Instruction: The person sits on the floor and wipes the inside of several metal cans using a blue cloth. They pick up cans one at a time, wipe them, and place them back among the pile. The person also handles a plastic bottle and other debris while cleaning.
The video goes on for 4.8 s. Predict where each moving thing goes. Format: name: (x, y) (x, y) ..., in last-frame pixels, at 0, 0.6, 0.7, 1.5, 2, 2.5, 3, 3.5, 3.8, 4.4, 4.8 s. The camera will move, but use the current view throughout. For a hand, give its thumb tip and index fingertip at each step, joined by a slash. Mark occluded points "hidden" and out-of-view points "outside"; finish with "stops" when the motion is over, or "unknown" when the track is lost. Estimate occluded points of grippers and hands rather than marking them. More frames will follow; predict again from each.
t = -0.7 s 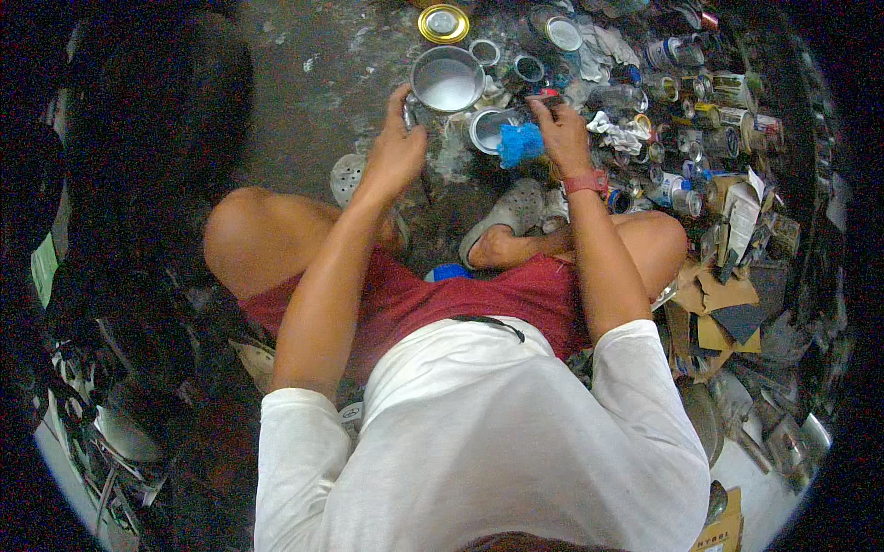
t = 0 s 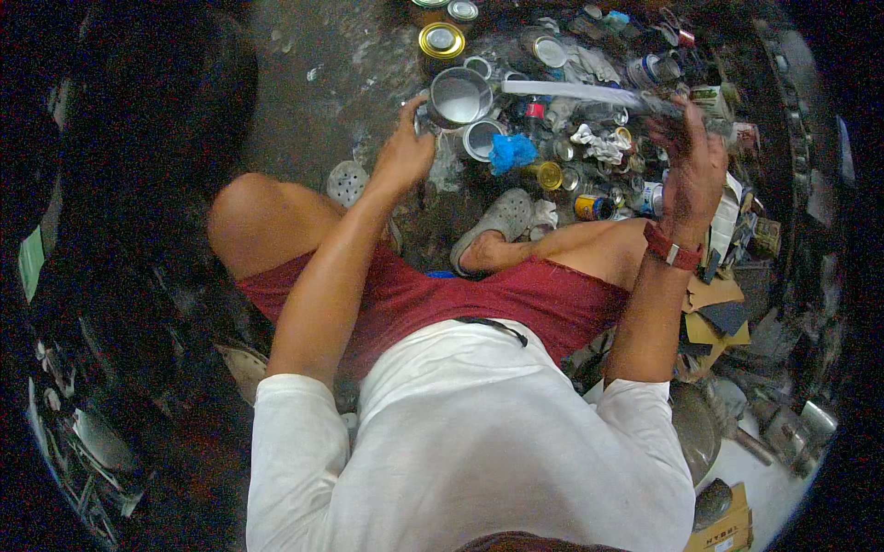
spray gun with metal paint cup: (457, 99) (471, 106) (472, 105) (470, 98) (470, 97) (469, 94) (471, 95) (468, 93) (469, 90) stops
long flat stirring stick: (594, 95) (499, 82) (503, 81) (488, 76) (489, 74) (488, 68) (484, 69) (478, 69) (480, 65) (477, 62) (498, 48)
left hand: (425, 136)/(416, 99) (438, 139)/(432, 101) (438, 138)/(432, 100) (438, 134)/(431, 97) (437, 131)/(431, 94) (436, 127)/(430, 91) (436, 127)/(430, 89) (438, 125)/(431, 90) (437, 123)/(430, 87) (437, 118)/(431, 83) (436, 116)/(430, 81)
right hand: (678, 109)/(659, 101) (503, 88)/(507, 85) (501, 82)/(506, 77) (498, 85)/(486, 73) (496, 79)/(484, 73) (504, 77)/(483, 67) (508, 80)/(481, 67) (506, 81)/(478, 68) (506, 78)/(480, 63) (501, 73)/(477, 60) (498, 58)/(502, 56)

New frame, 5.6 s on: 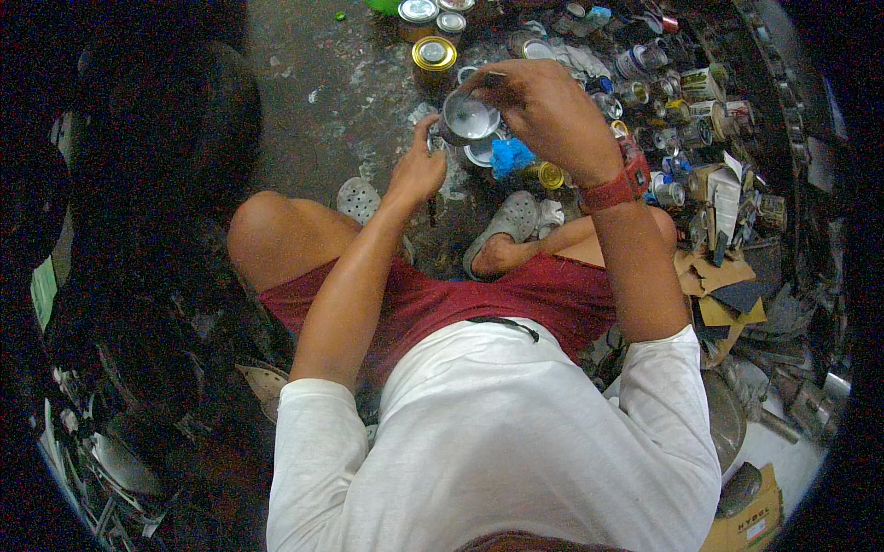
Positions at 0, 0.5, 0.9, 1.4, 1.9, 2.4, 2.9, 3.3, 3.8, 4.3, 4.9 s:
spray gun with metal paint cup: (468, 116) (466, 113) (467, 110) (466, 107) (464, 108) (442, 105) (389, 147) (373, 154) (345, 158) (318, 157) (380, 196)
long flat stirring stick: (482, 87) (477, 88) (494, 78) (494, 79) (503, 84) (595, 78) (503, 154) hidden hidden hidden hidden
round gray cup lid: hidden hidden hidden hidden hidden hidden hidden hidden (577, 265) (553, 244) (611, 206)
left hand: (439, 153)/(429, 116) (439, 148)/(429, 112) (439, 146)/(428, 111) (440, 144)/(427, 109) (437, 144)/(424, 108) (420, 143)/(404, 108) (392, 191)/(365, 159) (385, 198)/(359, 160) (373, 204)/(357, 172) (357, 206)/(333, 174) (383, 219)/(372, 208)
right hand: (496, 97)/(479, 87) (493, 100)/(474, 85) (507, 86)/(488, 73) (491, 84)/(490, 77) (507, 84)/(504, 79) (674, 70)/(655, 67) (492, 155)/(500, 162) (559, 167)/(584, 137) (652, 269)/(657, 265) (532, 254)/(552, 235) (552, 272)/(558, 259)

